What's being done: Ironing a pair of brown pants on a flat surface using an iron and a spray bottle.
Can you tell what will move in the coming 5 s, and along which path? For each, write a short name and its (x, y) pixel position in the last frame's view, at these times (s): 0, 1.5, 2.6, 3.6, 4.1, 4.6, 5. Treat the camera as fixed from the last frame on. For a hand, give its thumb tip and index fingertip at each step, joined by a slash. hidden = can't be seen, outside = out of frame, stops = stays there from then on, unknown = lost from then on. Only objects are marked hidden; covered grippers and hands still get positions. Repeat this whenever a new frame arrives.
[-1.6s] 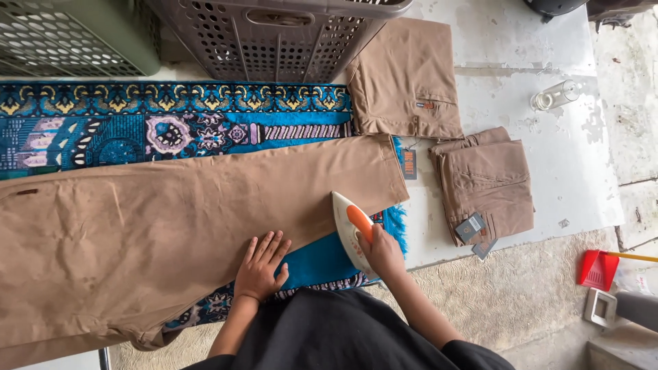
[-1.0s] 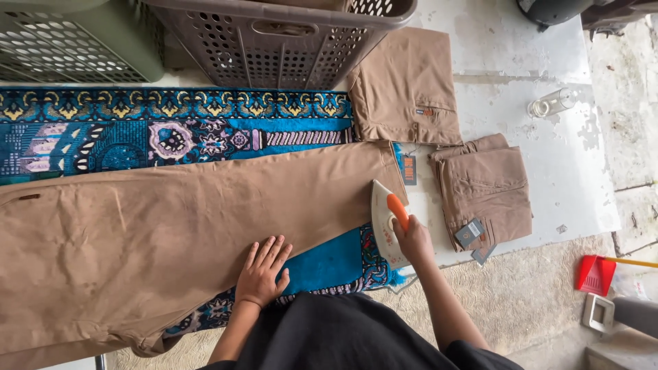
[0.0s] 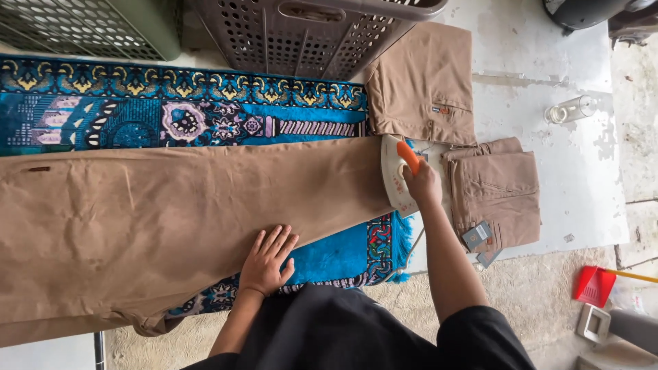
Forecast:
white iron with orange handle: (401, 175) (346, 211) (368, 207) (390, 203) (390, 192) (369, 199) (343, 218)
left hand: (292, 259)/(299, 234) (290, 256)/(284, 226) (286, 252)/(284, 226) (287, 252)/(292, 231) (290, 252)/(294, 230) (290, 253)/(290, 228) (290, 253)/(289, 228)
right hand: (401, 167)/(415, 170) (365, 193)/(358, 203) (389, 189)/(381, 200) (411, 187)/(401, 198) (411, 174)/(403, 184) (388, 181)/(383, 189) (360, 200)/(357, 207)

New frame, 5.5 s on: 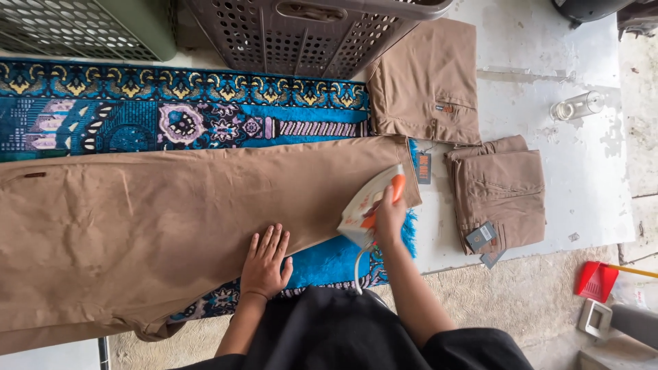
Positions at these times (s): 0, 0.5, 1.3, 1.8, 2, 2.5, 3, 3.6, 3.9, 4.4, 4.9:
white iron with orange handle: (371, 207) (388, 199) (372, 219) (364, 193) (333, 200) (355, 192) (371, 187) (376, 193) (363, 205) (377, 210) (382, 211)
right hand: (389, 187)/(384, 197) (406, 179)/(399, 188) (386, 203)/(382, 211) (393, 172)/(384, 181) (360, 182)/(354, 190) (387, 175)/(378, 183) (400, 171)/(392, 179) (403, 173)/(398, 178) (387, 187)/(381, 194) (402, 192)/(391, 201) (407, 194)/(398, 203)

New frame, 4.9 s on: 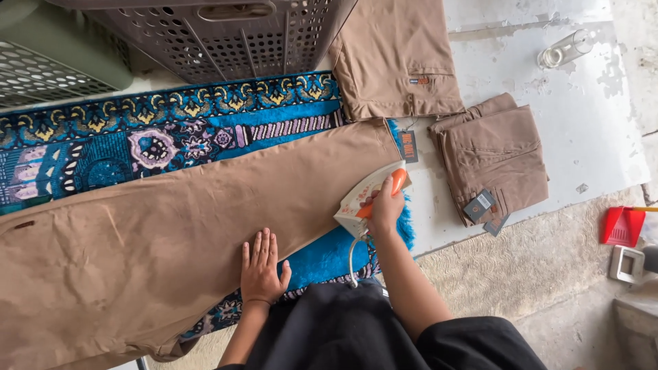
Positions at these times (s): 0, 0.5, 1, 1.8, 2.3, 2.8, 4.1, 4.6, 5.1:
white iron with orange handle: (369, 199) (347, 201) (354, 197) (401, 186) (354, 202) (324, 217) (311, 206) (305, 210) (322, 203)
right hand: (392, 177)/(384, 189) (369, 179)/(363, 190) (374, 173)/(371, 181) (420, 163)/(415, 175) (365, 179)/(364, 188) (328, 197)/(330, 206) (304, 194)/(311, 205) (297, 203)/(305, 213) (318, 190)/(324, 199)

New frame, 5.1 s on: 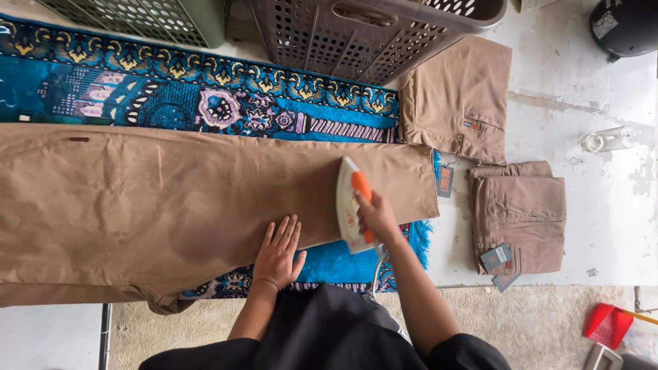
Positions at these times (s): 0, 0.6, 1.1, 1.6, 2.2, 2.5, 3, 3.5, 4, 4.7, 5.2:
white iron with orange handle: (355, 206) (331, 207) (411, 189) (399, 198) (363, 209) (416, 188) (373, 180) (354, 206) (346, 184) (351, 193) (405, 186)
right hand: (356, 192)/(357, 202) (328, 195)/(332, 201) (417, 172)/(414, 183) (403, 183)/(403, 191) (363, 196)/(366, 202) (422, 171)/(420, 182) (374, 164)/(375, 174) (351, 194)/(354, 200) (344, 170)/(348, 175) (350, 180)/(352, 189) (409, 171)/(409, 181)

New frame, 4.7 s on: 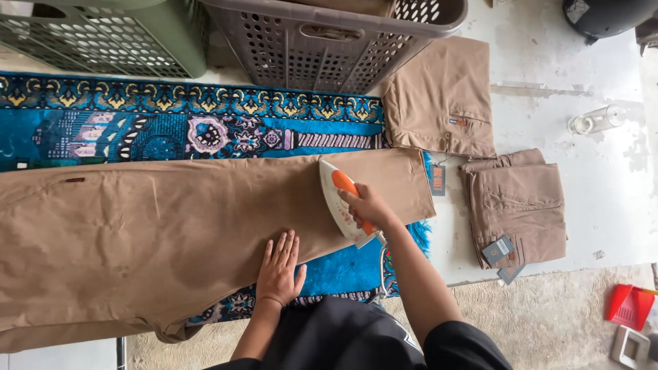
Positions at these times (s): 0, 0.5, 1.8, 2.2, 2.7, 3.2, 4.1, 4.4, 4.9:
white iron with orange handle: (345, 202) (399, 190) (315, 195) (322, 256) (314, 249) (301, 220) (275, 263) (329, 231) (273, 241)
left hand: (305, 265)/(298, 236) (306, 265)/(298, 235) (303, 264)/(293, 237) (275, 290)/(278, 263) (248, 300)/(248, 272) (235, 304)/(235, 285) (214, 274)/(204, 247) (212, 274)/(199, 245) (159, 231)/(151, 206)
right hand: (343, 190)/(346, 198) (400, 174)/(402, 185) (307, 183)/(315, 193) (315, 247)/(323, 251) (309, 242)/(320, 244) (296, 209)/(307, 215) (267, 257)/(290, 251) (323, 217)/(340, 216) (276, 249)/(274, 226)

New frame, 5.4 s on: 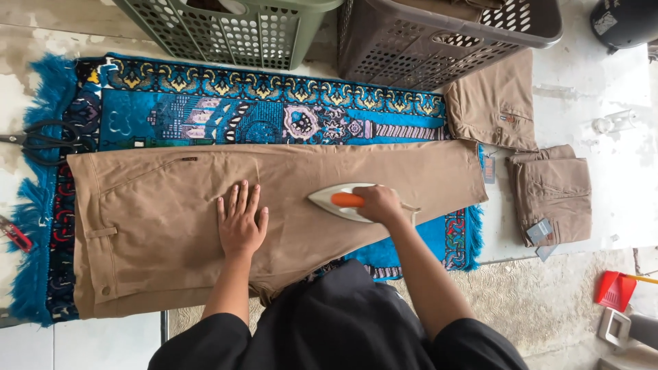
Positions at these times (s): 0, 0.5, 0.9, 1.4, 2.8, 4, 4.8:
white iron with orange handle: (353, 202) (348, 231) (353, 199) (335, 213) (340, 199) (336, 197) (333, 216)
left hand: (266, 209)/(258, 186) (270, 211)/(260, 189) (282, 224)/(274, 202) (258, 233)/(248, 211) (274, 249)/(268, 224) (274, 254)/(271, 228) (271, 254)/(271, 229)
right hand: (359, 210)/(352, 193) (357, 242)/(345, 228) (355, 204)/(349, 189) (344, 220)/(339, 209) (347, 206)/(341, 195) (344, 204)/(338, 194) (345, 226)/(336, 214)

